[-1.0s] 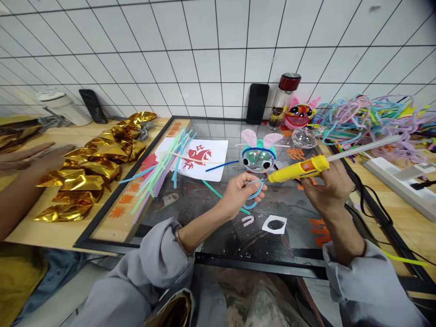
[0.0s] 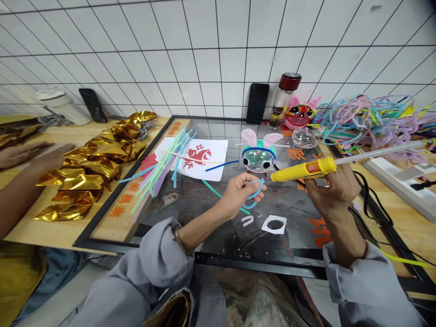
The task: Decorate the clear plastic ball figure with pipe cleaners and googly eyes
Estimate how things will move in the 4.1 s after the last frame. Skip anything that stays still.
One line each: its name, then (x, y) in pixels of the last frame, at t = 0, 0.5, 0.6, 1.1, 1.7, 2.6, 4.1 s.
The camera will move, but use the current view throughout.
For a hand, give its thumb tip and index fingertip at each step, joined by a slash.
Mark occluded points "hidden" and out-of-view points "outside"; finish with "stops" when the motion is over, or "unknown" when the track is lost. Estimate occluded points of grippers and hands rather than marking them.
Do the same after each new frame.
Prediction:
yellow hot glue gun: (307, 170) (302, 172) (302, 172) (302, 173) (305, 172) (303, 173) (316, 170)

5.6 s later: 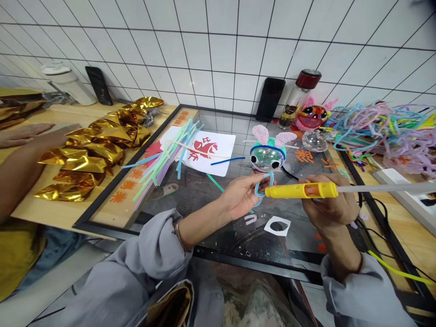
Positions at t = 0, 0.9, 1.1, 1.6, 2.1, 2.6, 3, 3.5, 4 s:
light blue pipe cleaner loop: (264, 184) (262, 174) stops
left hand: (262, 177)/(269, 176) (262, 169)/(264, 175) (262, 167)/(263, 174) (264, 166)/(264, 174) (261, 165)/(262, 174) stops

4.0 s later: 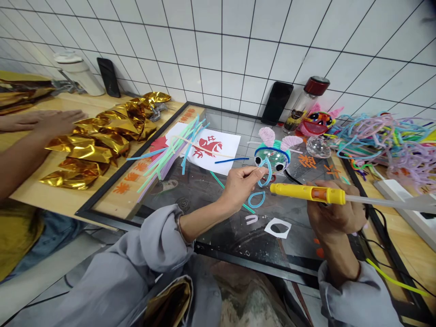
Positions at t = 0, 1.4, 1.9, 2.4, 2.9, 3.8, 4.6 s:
yellow hot glue gun: (311, 193) (332, 190) (332, 185) (330, 185) (335, 183) (335, 184) (341, 189)
light blue pipe cleaner loop: (265, 174) (269, 180) (272, 184) (272, 186) (273, 186) (274, 198) (266, 186)
left hand: (267, 168)/(266, 180) (272, 175)/(271, 183) (274, 180)/(270, 191) (276, 181)/(266, 196) (276, 182)/(269, 195) (281, 197)/(276, 207) (269, 188)/(268, 195)
right hand: (308, 184)/(312, 184) (319, 184)/(325, 181) (327, 185)/(328, 184) (329, 183)/(329, 184) (330, 183)/(334, 186) (340, 184)/(347, 187) (284, 178)/(281, 176)

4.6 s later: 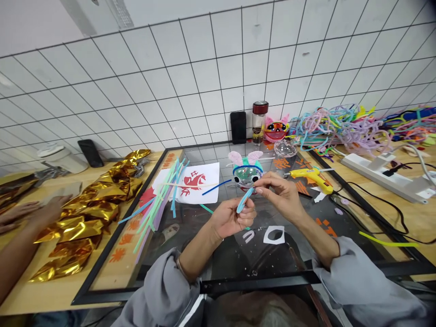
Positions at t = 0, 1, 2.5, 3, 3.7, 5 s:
light blue pipe cleaner loop: (245, 200) (248, 202) (257, 177) (254, 180) (254, 178) (254, 176)
left hand: (250, 200)/(249, 207) (252, 197)/(254, 210) (253, 192)/(245, 168) (253, 187)/(247, 169) (252, 185)/(250, 172) (250, 183)/(250, 171)
right hand: (255, 189)/(253, 187) (258, 191)/(259, 197) (265, 178)/(267, 180) (263, 178)/(264, 179) (261, 176)/(265, 178) (261, 172)/(262, 174)

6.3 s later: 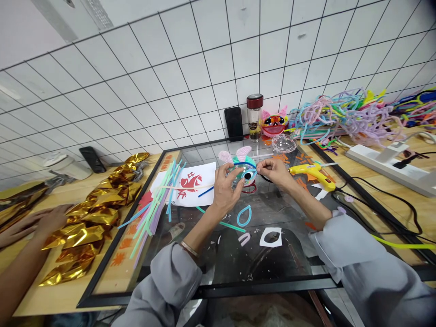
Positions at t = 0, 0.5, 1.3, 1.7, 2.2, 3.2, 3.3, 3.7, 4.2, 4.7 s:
right hand: (256, 170)/(258, 171) (253, 169)/(258, 171) (252, 168)/(257, 170) (251, 168)/(256, 168) (251, 167)/(256, 167) (249, 167)/(256, 167) (250, 167)/(256, 167) (250, 166)/(255, 166) (252, 168)/(251, 161) (253, 169)/(252, 162)

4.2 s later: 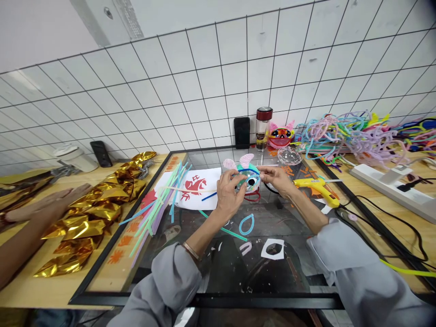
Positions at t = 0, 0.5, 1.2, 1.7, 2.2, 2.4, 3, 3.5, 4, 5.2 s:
left hand: (244, 183)/(246, 178) (245, 184)/(243, 180) (244, 185)/(232, 179) (245, 188)/(234, 183) stops
right hand: (257, 177)/(256, 170) (259, 178)/(258, 171) (260, 180)/(256, 170) (261, 182)/(257, 171) (261, 183)/(257, 171) (260, 183)/(257, 171) (261, 182)/(257, 171) (261, 182)/(259, 173) (261, 182)/(264, 182) (260, 181)/(264, 182)

